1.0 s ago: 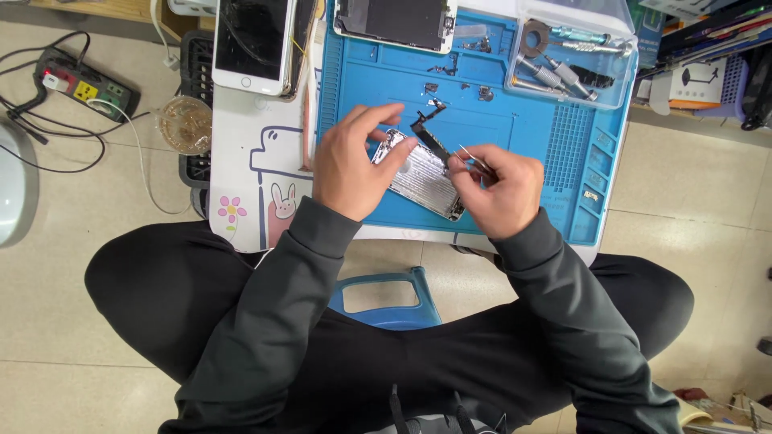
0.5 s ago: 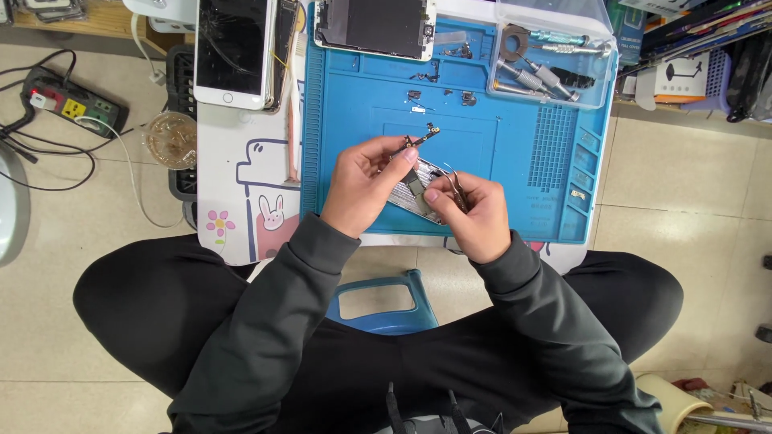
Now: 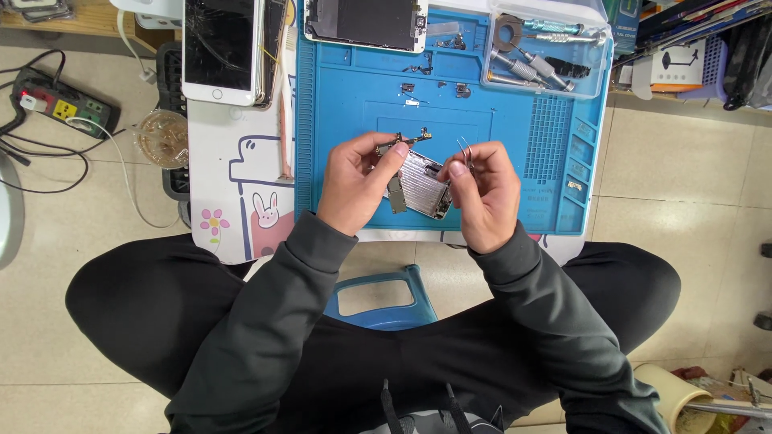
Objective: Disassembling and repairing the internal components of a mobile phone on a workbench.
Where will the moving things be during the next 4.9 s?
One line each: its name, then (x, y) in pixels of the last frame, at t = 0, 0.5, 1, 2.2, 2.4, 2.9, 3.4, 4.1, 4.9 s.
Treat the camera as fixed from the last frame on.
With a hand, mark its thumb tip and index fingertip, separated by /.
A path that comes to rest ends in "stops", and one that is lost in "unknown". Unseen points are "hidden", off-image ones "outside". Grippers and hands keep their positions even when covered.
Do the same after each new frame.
L-shaped phone logic board: (394, 175) (406, 165) (403, 185) (398, 171) (398, 173) (400, 175) (399, 176) (395, 178) (422, 226)
curved metal tweezers: (470, 165) (480, 167) (476, 166) (442, 175) (442, 173) (440, 176) (440, 177) (457, 149) hidden
small black flex cable: (423, 131) hidden hidden (428, 131) (429, 133) (433, 135) (434, 136) (451, 118) (390, 108)
left hand: (404, 150)/(408, 143) (422, 168)/(422, 160) (421, 179)/(426, 169) (407, 154)/(413, 142) (409, 155)/(415, 143) (411, 157)/(417, 146) (411, 156)/(415, 146) (410, 157)/(410, 148) (440, 220)/(446, 207)
right hand: (457, 163)/(457, 163) (442, 162)/(440, 158) (443, 161)/(444, 170) (436, 175)/(433, 164) (440, 171)/(438, 160) (435, 173)/(433, 164) (438, 173)/(432, 168) (456, 152)/(453, 146) (403, 119)/(402, 122)

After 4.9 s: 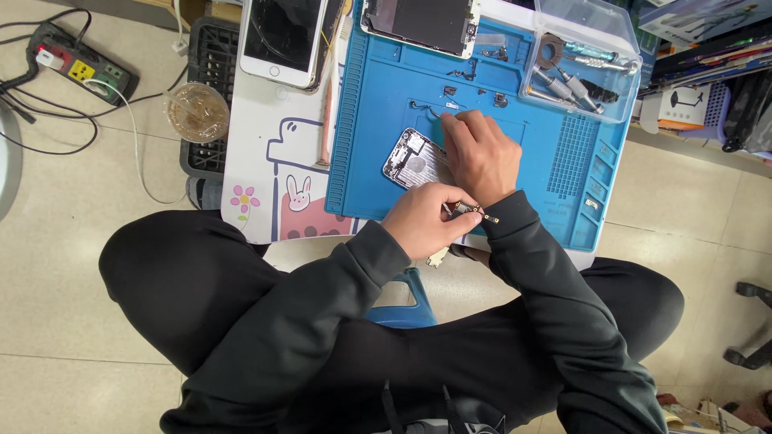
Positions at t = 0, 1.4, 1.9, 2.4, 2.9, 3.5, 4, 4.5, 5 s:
L-shaped phone logic board: (452, 224) (445, 191) (460, 193) (490, 167) (499, 168) (591, 208) (592, 217) (595, 205) (568, 151)
curved metal tweezers: hidden (527, 141) (530, 179) (547, 154) (549, 165) (635, 193) (634, 212) (636, 201) (592, 120)
small black flex cable: (421, 108) (443, 114) stops
left hand: (474, 219)/(477, 208) (461, 175)/(461, 164) (479, 185)/(476, 173) (487, 171)/(489, 166) (488, 181)/(481, 173) (457, 183)/(458, 197) (432, 165)/(440, 207) (461, 155)/(452, 200) (523, 167)/(517, 166)
right hand: (447, 119)/(446, 121) (511, 133)/(499, 124) (497, 177)/(498, 180) (523, 152)/(522, 153) (520, 160)/(518, 162) (619, 183)/(607, 192) (619, 191)/(602, 207) (620, 179)/(605, 200) (585, 116)/(583, 136)

